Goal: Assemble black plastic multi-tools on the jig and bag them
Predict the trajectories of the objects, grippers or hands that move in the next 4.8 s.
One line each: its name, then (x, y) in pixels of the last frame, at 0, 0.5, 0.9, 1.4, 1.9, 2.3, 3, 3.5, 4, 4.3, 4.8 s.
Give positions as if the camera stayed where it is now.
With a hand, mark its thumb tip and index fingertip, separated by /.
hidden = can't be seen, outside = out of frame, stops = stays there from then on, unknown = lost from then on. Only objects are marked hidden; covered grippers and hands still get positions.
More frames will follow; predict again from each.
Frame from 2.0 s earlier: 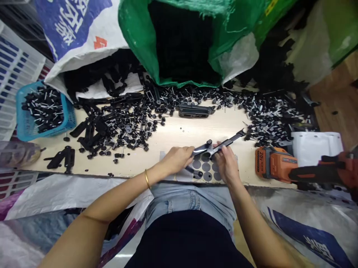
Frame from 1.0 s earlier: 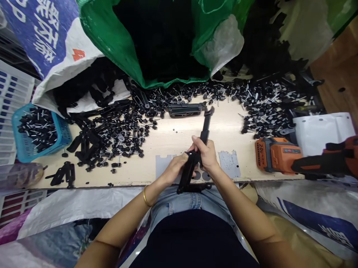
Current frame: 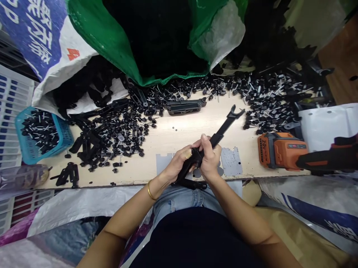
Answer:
black folding plastic arm assembly: (202, 151) (201, 153) (213, 160) (193, 153) (204, 134) (205, 144) (200, 156) (201, 155) (209, 143) (185, 145) (183, 191)
left hand: (192, 148)/(201, 150) (192, 155)/(200, 151) (199, 174)/(201, 166) (180, 153)/(197, 163) (202, 164)/(187, 134) (200, 154)/(202, 147) (181, 157)/(197, 176) (187, 155)/(201, 156) (204, 172)/(194, 139) (182, 156)/(181, 136) (184, 213)/(182, 194)
right hand: (204, 133)/(200, 147) (198, 137)/(197, 152) (207, 152)/(204, 167) (184, 137)/(188, 153) (199, 118)/(199, 132) (204, 124)/(201, 137) (194, 142)/(192, 155) (197, 140)/(193, 154) (206, 128)/(200, 141) (206, 144)/(212, 135) (185, 214)/(201, 213)

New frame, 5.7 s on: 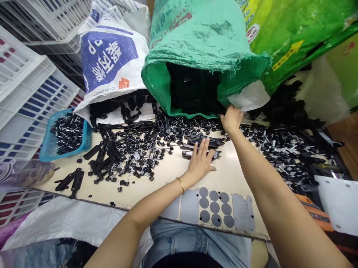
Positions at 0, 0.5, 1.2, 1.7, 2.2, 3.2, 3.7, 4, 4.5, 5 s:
long black plastic channel bar: hidden (240, 106) (217, 188) (223, 196) (213, 189) (207, 187) stops
short black plastic link: hidden hidden (172, 163) (180, 184) (186, 177) (195, 185) (197, 184) stops
left hand: (214, 166)/(212, 150) (192, 139)/(194, 128) (177, 160)/(173, 167) (179, 183)/(183, 177) (186, 181)/(187, 174) (196, 186)/(197, 178) (197, 186)/(198, 178) (199, 186)/(198, 178) (197, 184)/(198, 178) (200, 184)/(202, 179)
right hand: (220, 113)/(225, 109) (253, 108)/(257, 104) (215, 181)/(221, 170) (217, 187)/(218, 172) (225, 208)/(220, 204) (205, 190)/(204, 178) stops

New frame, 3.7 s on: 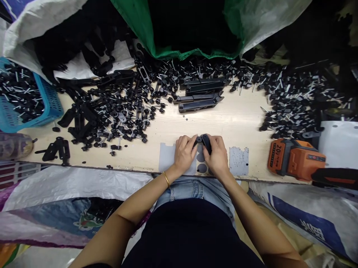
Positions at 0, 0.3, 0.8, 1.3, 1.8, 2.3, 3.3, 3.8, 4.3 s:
long black plastic channel bar: (207, 144) (207, 144) (208, 143) (207, 144) (208, 145) (210, 145) (200, 147) stops
left hand: (197, 143)/(198, 135) (199, 143)/(198, 135) (197, 141)/(198, 136) (201, 141)/(202, 136) (203, 137)/(206, 132) (206, 138)/(209, 133) (189, 137)/(193, 128) (188, 138)/(197, 126) (202, 149)/(209, 140)
right hand: (205, 146)/(203, 134) (205, 147)/(203, 135) (205, 147)/(202, 136) (206, 148)/(203, 136) (208, 148)/(206, 133) (208, 148)/(206, 132) (300, 61)/(307, 55) (338, 64)/(329, 62) (242, 121)/(245, 114)

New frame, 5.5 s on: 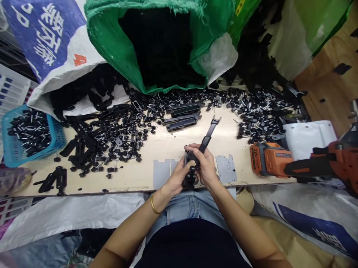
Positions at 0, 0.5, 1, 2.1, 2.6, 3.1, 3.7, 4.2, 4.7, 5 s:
long black plastic channel bar: (188, 167) (190, 164) (192, 171) (202, 165) (184, 150) (186, 153) (183, 152) stops
short black plastic link: hidden (200, 190) (202, 200) (209, 196) (174, 170) (173, 172) (174, 168) (174, 164) stops
black forked plastic arm: (207, 138) (211, 136) (204, 143) (224, 140) (210, 151) (212, 151) (212, 152) (203, 154) (210, 154) (210, 154)
left hand: (197, 162)/(196, 156) (198, 171)/(195, 158) (191, 182)/(191, 167) (198, 174)/(200, 159) (183, 154)/(189, 146) (187, 155)/(190, 148) (189, 161)/(200, 154) (166, 157)/(159, 142) (148, 131)/(151, 124) (151, 128)/(155, 124)
right hand: (197, 145)/(194, 143) (202, 144)/(198, 148) (197, 153)/(193, 160) (211, 143)/(211, 155) (205, 157)/(206, 164) (193, 159)/(191, 149) (201, 155)/(199, 145) (203, 147)/(202, 138) (209, 109)/(209, 109) (219, 126)/(220, 126)

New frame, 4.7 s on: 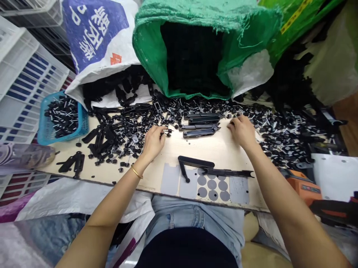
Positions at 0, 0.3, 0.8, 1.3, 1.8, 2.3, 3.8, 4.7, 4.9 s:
long black plastic channel bar: (196, 162) (196, 162) (196, 162) (197, 162) (194, 164) (198, 165) (201, 195) (211, 173) (196, 167)
short black plastic link: (184, 171) (184, 171) (184, 171) (184, 172) (182, 174) (184, 179) (205, 219) hidden hidden
black forked plastic arm: (228, 173) (228, 173) (228, 173) (227, 174) (227, 176) (230, 172) (243, 163) (246, 152) (228, 158)
black-headed metal screw: hidden (238, 149) (216, 164) (215, 165) hidden hidden hidden hidden hidden
black-headed metal screw: (168, 132) (172, 129) (171, 148) (177, 155) (177, 158) hidden hidden hidden hidden
left hand: (166, 135)/(169, 129) (168, 132)/(172, 129) (174, 150)/(171, 144) (180, 158)/(180, 154) (180, 162)/(182, 159) (190, 168)/(191, 162) (202, 174)/(212, 184) (210, 188)/(209, 159) (198, 179)/(203, 161)
right hand: (229, 124)/(229, 123) (241, 145)/(241, 144) (217, 162)/(219, 160) (218, 162)/(220, 160) (209, 169)/(210, 169) (211, 171)/(212, 165) (223, 165)/(211, 173) (230, 155)/(223, 157) (231, 171)/(243, 157)

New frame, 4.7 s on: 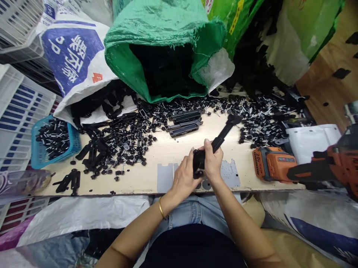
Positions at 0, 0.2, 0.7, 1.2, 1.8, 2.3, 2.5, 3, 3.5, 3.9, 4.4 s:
long black plastic channel bar: (197, 162) (184, 160) (179, 173) (176, 180) (176, 196) (172, 198) (168, 229) (183, 183) (187, 140) stops
black forked plastic arm: (222, 136) (209, 145) (196, 175) (197, 185) (195, 199) (192, 198) (194, 227) (197, 179) (198, 137) (194, 134) (194, 134)
long black plastic channel bar: hidden hidden hidden hidden hidden hidden hidden hidden hidden (195, 84) (201, 157)
left hand: (200, 177)/(193, 150) (188, 170)/(189, 153) (177, 179)/(190, 159) (179, 189)/(189, 169) (185, 207)/(186, 193) (181, 211)/(184, 194) (181, 246)/(183, 205) (188, 197)/(187, 167) (201, 149)/(203, 138) (158, 122)/(156, 112) (142, 108)/(139, 107)
right hand: (208, 141)/(204, 146) (210, 155)/(219, 141) (203, 178)/(208, 172) (197, 190)/(205, 185) (186, 205)/(197, 212) (184, 209)/(190, 214) (186, 237)/(195, 227) (198, 178)/(180, 167) (205, 105)/(203, 103) (202, 89)/(203, 89) (211, 158)/(213, 161)

